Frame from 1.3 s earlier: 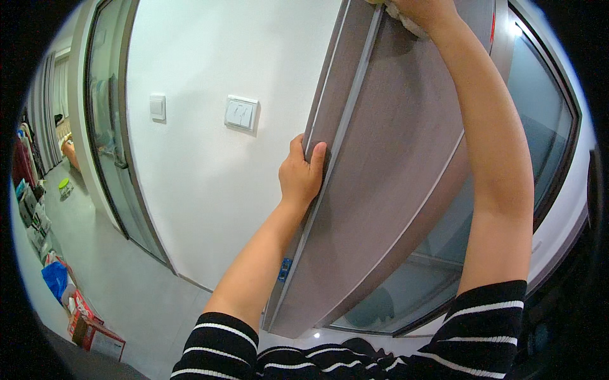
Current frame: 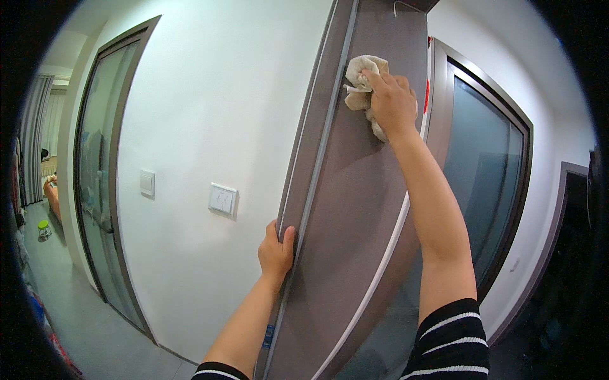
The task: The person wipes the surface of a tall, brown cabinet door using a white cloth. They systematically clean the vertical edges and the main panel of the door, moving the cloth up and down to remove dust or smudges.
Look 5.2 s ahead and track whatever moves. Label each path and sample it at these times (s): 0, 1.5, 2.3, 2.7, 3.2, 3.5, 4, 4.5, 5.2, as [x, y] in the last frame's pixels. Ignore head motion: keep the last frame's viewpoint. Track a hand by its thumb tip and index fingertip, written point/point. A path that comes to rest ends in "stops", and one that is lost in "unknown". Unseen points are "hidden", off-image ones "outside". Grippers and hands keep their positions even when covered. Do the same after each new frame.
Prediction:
white cleaning cloth: [366, 87] [333, 178] [305, 316] [372, 201] [366, 224] [326, 301] [347, 218] [315, 234] [285, 236]
left hand: [289, 228]/[276, 222] [280, 228]/[268, 222] [290, 225]/[275, 219] [284, 225]/[270, 220] [279, 224]/[265, 218] [280, 224]/[268, 219] [276, 224]/[266, 222] [279, 225]/[266, 219] [269, 310]/[257, 294]
right hand: [365, 99]/[356, 83] [337, 198]/[334, 185] [308, 323]/[300, 316] [375, 217]/[370, 202] [371, 243]/[365, 233] [330, 314]/[324, 307] [342, 242]/[339, 229] [323, 256]/[317, 242] [282, 262]/[274, 249]

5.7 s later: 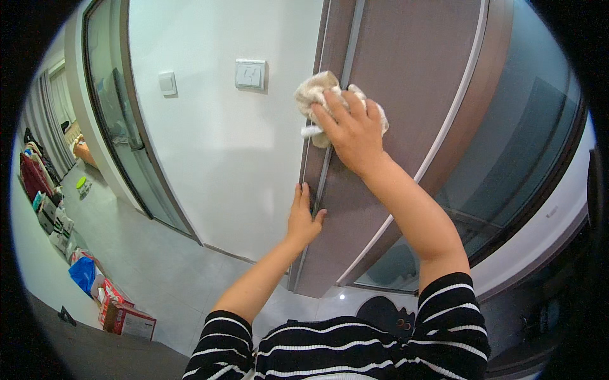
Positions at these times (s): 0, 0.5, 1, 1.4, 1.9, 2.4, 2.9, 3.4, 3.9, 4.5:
white cleaning cloth: [328, 103] [340, 106] [335, 127] [349, 197] [368, 224] [357, 206] [299, 131] [319, 200] [313, 142] [317, 130]
left hand: [324, 212]/[305, 184] [335, 222]/[316, 191] [336, 223]/[316, 191] [331, 238]/[316, 206] [345, 229]/[338, 195] [342, 237]/[327, 207] [305, 149]/[292, 128] [311, 207]/[310, 190] [318, 164]/[303, 146] [329, 149]/[310, 131]
right hand: [327, 130]/[319, 115] [333, 138]/[326, 123] [336, 158]/[327, 142] [349, 215]/[340, 205] [368, 238]/[363, 231] [359, 216]/[349, 210] [361, 157]/[366, 121] [359, 157]/[358, 133] stops

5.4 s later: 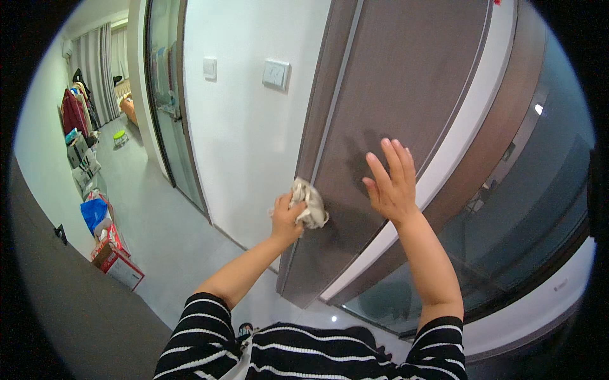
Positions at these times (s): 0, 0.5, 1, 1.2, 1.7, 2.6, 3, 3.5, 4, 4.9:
white cleaning cloth: [307, 204] [363, 185] [322, 82] [308, 166] [322, 78] [325, 79] [291, 217] [308, 176] [323, 145] [320, 248]
left hand: [304, 212]/[306, 199] [355, 204]/[358, 196] [320, 105]/[313, 80] [300, 182]/[299, 160] [325, 98]/[317, 83] [321, 93]/[329, 97] [297, 203]/[299, 208] [307, 188]/[301, 174] [318, 173]/[309, 146] [324, 263]/[324, 262]
right hand: [368, 174]/[372, 150] [389, 175]/[410, 145] [382, 170]/[402, 141] [383, 169]/[401, 140] [382, 165]/[399, 137] [384, 162]/[402, 137] [387, 159]/[403, 135] [385, 156]/[400, 134] [383, 154]/[396, 133] [386, 159]/[397, 138]

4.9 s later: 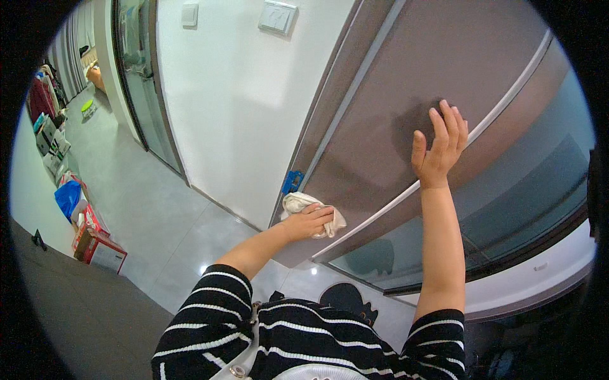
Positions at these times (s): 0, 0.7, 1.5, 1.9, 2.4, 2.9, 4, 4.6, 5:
white cleaning cloth: [316, 213] [347, 212] [356, 183] [387, 179] [458, 178] [441, 160] [367, 153] [361, 138] [468, 31]
left hand: [321, 229]/[320, 227] [343, 219]/[347, 213] [353, 191]/[354, 186] [400, 198]/[409, 190] [454, 201]/[467, 149] [424, 124]/[438, 90] [301, 225]/[309, 218] [318, 213]/[329, 203] [322, 207]/[333, 193]
right hand: [417, 132]/[432, 111] [422, 156]/[444, 130] [380, 214]/[385, 196] [411, 211]/[435, 188] [418, 208]/[468, 194] [421, 163]/[447, 158] [355, 178]/[342, 167] [353, 164]/[341, 150] [434, 59]/[433, 29]

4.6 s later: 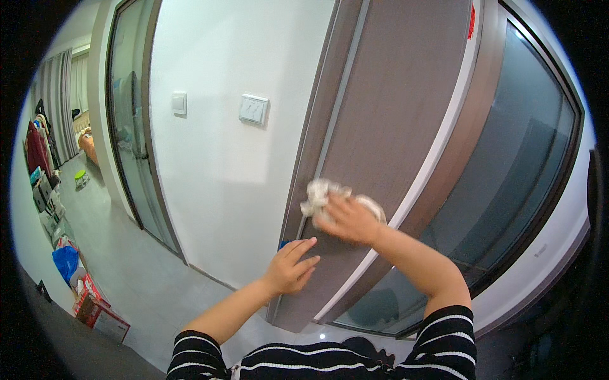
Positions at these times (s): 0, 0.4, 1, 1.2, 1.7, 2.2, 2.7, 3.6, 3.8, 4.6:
white cleaning cloth: [335, 202] [395, 94] [400, 141] [437, 131] [395, 209] [383, 238] [420, 111] [343, 63] [312, 157] [283, 203]
left hand: [312, 268]/[318, 258] [314, 263]/[320, 249] [322, 251]/[330, 228] [350, 227]/[358, 192] [347, 224]/[358, 189] unknown
right hand: [332, 224]/[320, 215] [375, 127]/[368, 106] [384, 171]/[389, 157] [421, 140]/[448, 129] [389, 210]/[411, 199] [380, 234]/[396, 226] [390, 126]/[419, 105] [328, 81]/[318, 60] [306, 177]/[293, 162] [300, 196]/[296, 187]

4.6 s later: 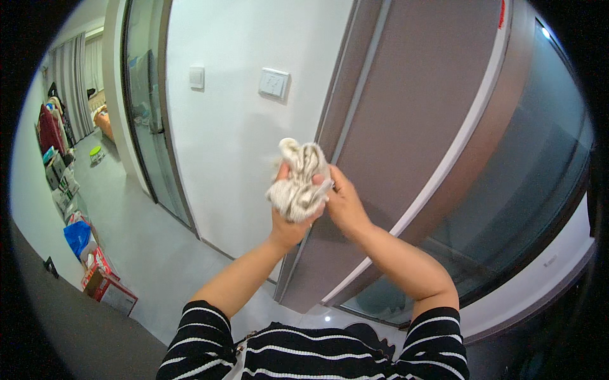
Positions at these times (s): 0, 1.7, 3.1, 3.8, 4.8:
white cleaning cloth: [300, 180] [326, 157] [341, 134] [420, 111] [419, 51]
left hand: [328, 203]/[283, 155] [336, 155]/[339, 139] [364, 145]/[356, 110] [416, 116]/[429, 101] [433, 53]/[424, 15]
right hand: [318, 174]/[314, 165] [404, 100]/[422, 76] [389, 115]/[385, 98] [479, 92]/[491, 79] [482, 102]/[498, 94]

